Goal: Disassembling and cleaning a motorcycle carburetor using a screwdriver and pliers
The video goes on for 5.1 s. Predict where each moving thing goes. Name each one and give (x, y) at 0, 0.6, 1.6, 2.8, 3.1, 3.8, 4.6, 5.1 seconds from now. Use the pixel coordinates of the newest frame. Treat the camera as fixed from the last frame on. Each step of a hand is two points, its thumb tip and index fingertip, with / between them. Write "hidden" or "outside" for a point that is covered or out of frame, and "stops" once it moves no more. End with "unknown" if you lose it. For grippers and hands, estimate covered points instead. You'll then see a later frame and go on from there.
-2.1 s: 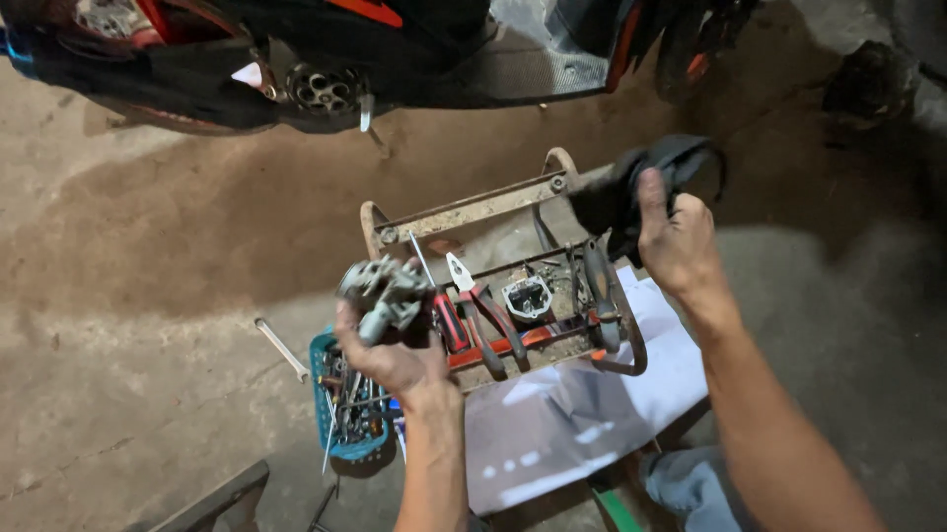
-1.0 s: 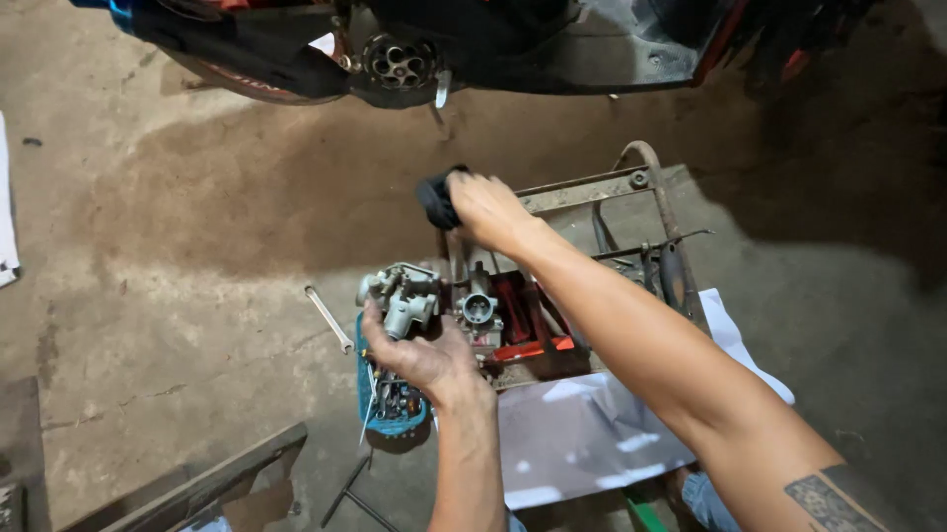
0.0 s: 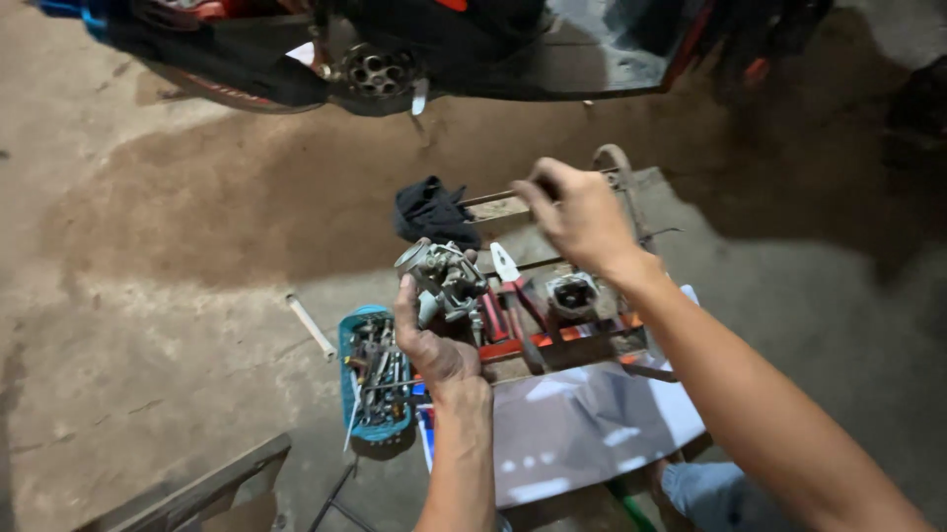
grey metal carburetor body: (444, 281) (521, 269) (495, 271) (506, 274) (501, 276) (507, 281) (477, 271) (481, 273)
scraper with grey and yellow handle: (642, 281) (641, 285) (638, 287) (601, 334) (608, 325) (613, 328) (660, 312) (592, 357)
left hand: (401, 277)/(428, 254) (478, 259)/(509, 244) (513, 264)/(486, 256) (532, 284)/(499, 246) (534, 267)/(475, 246) (542, 285)/(504, 251) (490, 283)/(500, 275) (498, 291)/(514, 273)
right hand: (517, 192)/(528, 199) (628, 310)/(655, 306) (571, 279)/(613, 269) (556, 312)/(587, 298) (564, 290)/(598, 305) (566, 292)/(600, 307) (605, 293)/(646, 282) (554, 348)/(578, 324)

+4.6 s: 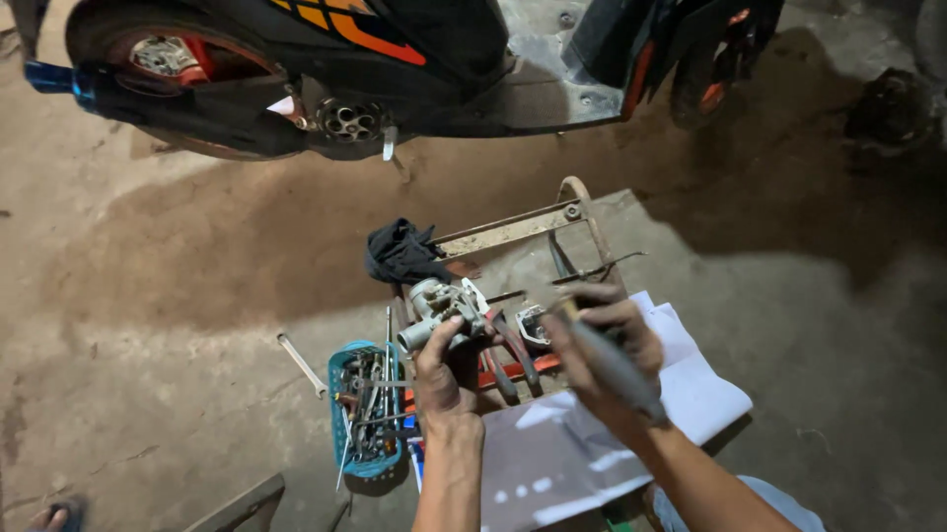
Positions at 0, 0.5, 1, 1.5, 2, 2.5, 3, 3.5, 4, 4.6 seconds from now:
grey metal carburetor body: (441, 312) (443, 315) (447, 317) (449, 321) (454, 327) (460, 337) (484, 338) (455, 331) (465, 321) (473, 324)
scraper with grey and yellow handle: (595, 352) (535, 397) (534, 400) (545, 392) (553, 389) (566, 381) (576, 383) (617, 338) (571, 355) (585, 344)
left hand: (454, 323)/(464, 315) (460, 331)/(476, 313) (470, 337)/(466, 313) (470, 347)/(454, 295) (473, 358)/(452, 299) (476, 374)/(462, 313) (504, 374)/(501, 320) (483, 357)/(470, 317) (500, 353)/(476, 304) (504, 358)/(464, 307)
right hand: (550, 332)/(585, 321) (508, 387)/(522, 365) (509, 381)/(516, 361) (513, 377)/(528, 359) (523, 373)/(539, 359) (531, 370)/(545, 354) (542, 368)/(551, 353) (580, 317)/(603, 319) (532, 333)/(549, 333) (540, 325)/(555, 325)

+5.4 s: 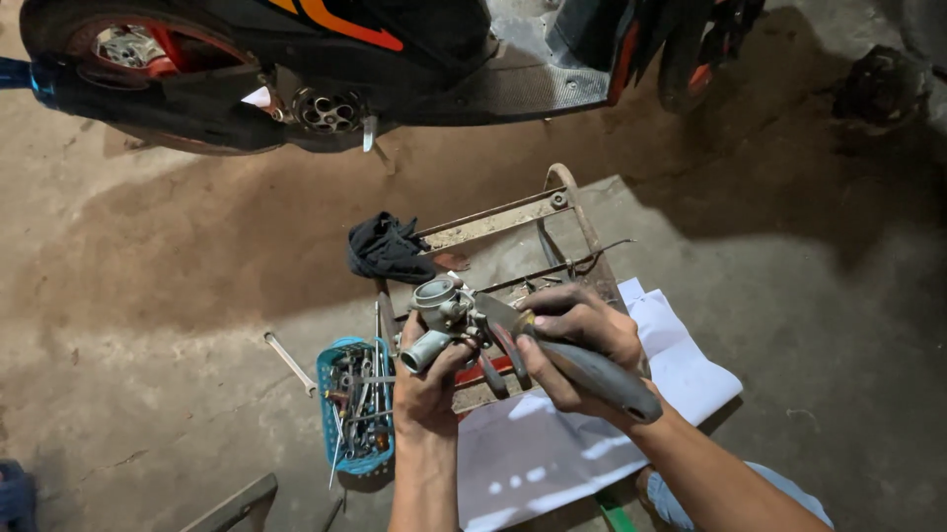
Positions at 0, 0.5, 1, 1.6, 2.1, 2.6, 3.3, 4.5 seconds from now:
grey metal carburetor body: (440, 318) (454, 317) (443, 317) (446, 314) (453, 315) (451, 316) (427, 301) (415, 302)
scraper with grey and yellow handle: (567, 355) (567, 357) (589, 357) (565, 363) (556, 369) (544, 371) (551, 312) (551, 294)
left hand: (471, 343)/(443, 300) (484, 342)/(466, 294) (482, 335)/(450, 285) (479, 342)/(437, 293) (484, 337)/(449, 280) (481, 342)/(450, 276) (460, 319)/(429, 291) (460, 324)/(418, 278)
right hand: (522, 334)/(542, 335) (527, 333)/(540, 340) (538, 332)/(561, 344) (521, 336)/(537, 340) (517, 337)/(530, 346) (500, 335)/(512, 341) (501, 312)/(521, 294) (525, 306)/(558, 253)

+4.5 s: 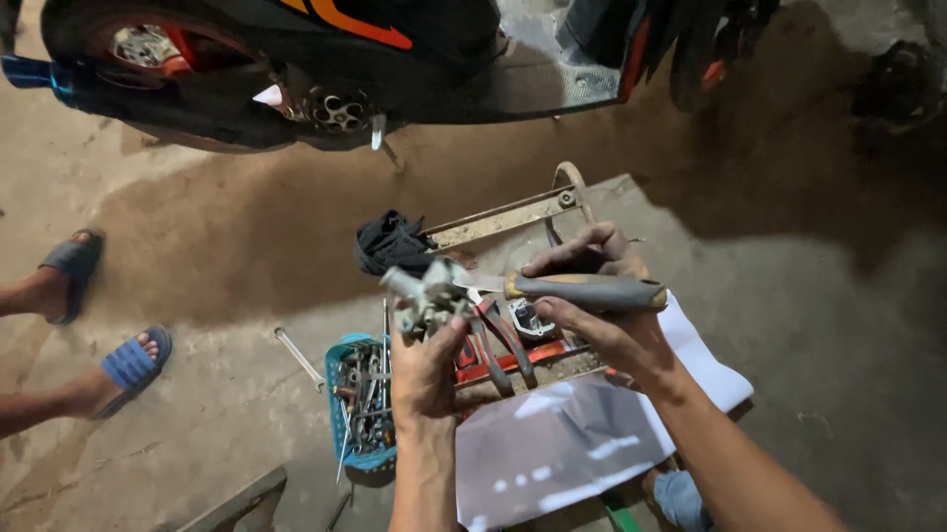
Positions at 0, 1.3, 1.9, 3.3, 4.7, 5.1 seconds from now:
grey metal carburetor body: (426, 297) (433, 306) (448, 306) (425, 317) (446, 319) (431, 321)
scraper with grey and yellow handle: (562, 290) (554, 300) (573, 288) (599, 331) (568, 353) (573, 348)
left hand: (471, 320)/(429, 273) (442, 323)/(401, 280) (440, 335)/(424, 280) (481, 329)/(402, 328) (497, 334)/(423, 327) (481, 334)/(409, 332)
right hand: (536, 302)/(570, 249) (526, 323)/(577, 273) (541, 310)/(595, 261) (574, 325)/(602, 311) (538, 346)/(571, 340) (541, 342)/(571, 331)

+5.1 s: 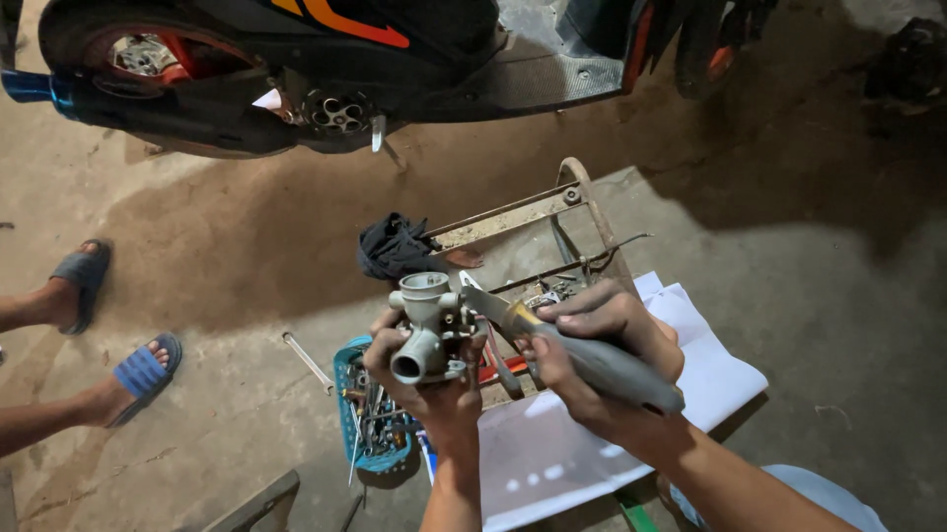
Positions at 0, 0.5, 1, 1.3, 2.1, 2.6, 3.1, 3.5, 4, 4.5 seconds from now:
grey metal carburetor body: (429, 325) (433, 326) (437, 324) (438, 324) (423, 312) (438, 306) (472, 350) (463, 348) (478, 356) (472, 356)
scraper with grey and yellow handle: (573, 350) (589, 353) (577, 362) (597, 337) (609, 334) (555, 395) (617, 313) (643, 349) (648, 296) (644, 316)
left hand: (481, 337)/(407, 337) (488, 339)/(410, 335) (493, 339)/(414, 333) (495, 337)/(417, 332) (456, 335)/(382, 323) (499, 332)/(424, 300) (520, 358)/(444, 331) (507, 364)/(462, 341) (517, 364)/(491, 369) (514, 367)/(470, 367)
right hand: (540, 345)/(570, 333) (561, 348)/(593, 329) (545, 358)/(577, 343) (565, 335)/(587, 313) (572, 325)/(600, 313) (528, 385)/(553, 374) (601, 307)/(634, 293) (594, 362)/(629, 330) (626, 308)/(638, 283) (607, 328)/(634, 301)

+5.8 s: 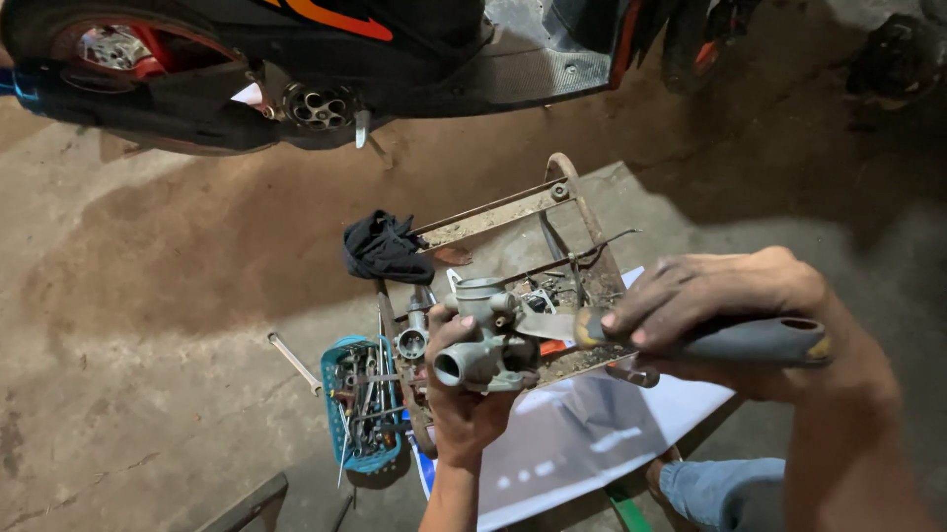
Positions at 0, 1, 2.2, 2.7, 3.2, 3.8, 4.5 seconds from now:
grey metal carburetor body: (485, 338) (491, 322) (471, 333) (454, 335) (443, 334) (469, 326) (473, 376)
scraper with grey and yellow handle: (673, 335) (678, 321) (573, 443) (597, 342) (609, 350) (615, 270) (612, 284)
left hand: (537, 376)/(474, 324) (534, 372)/(474, 296) (446, 350)/(458, 296) (428, 355)/(432, 300) (408, 356)/(407, 301) (496, 336)/(451, 317) (520, 416)/(461, 352)
right hand: (659, 382)/(650, 356) (636, 368)/(640, 319) (538, 437)/(558, 422) (589, 338)/(604, 322) (584, 347)/(610, 324) (582, 281)/(606, 247) (591, 290)/(602, 266)

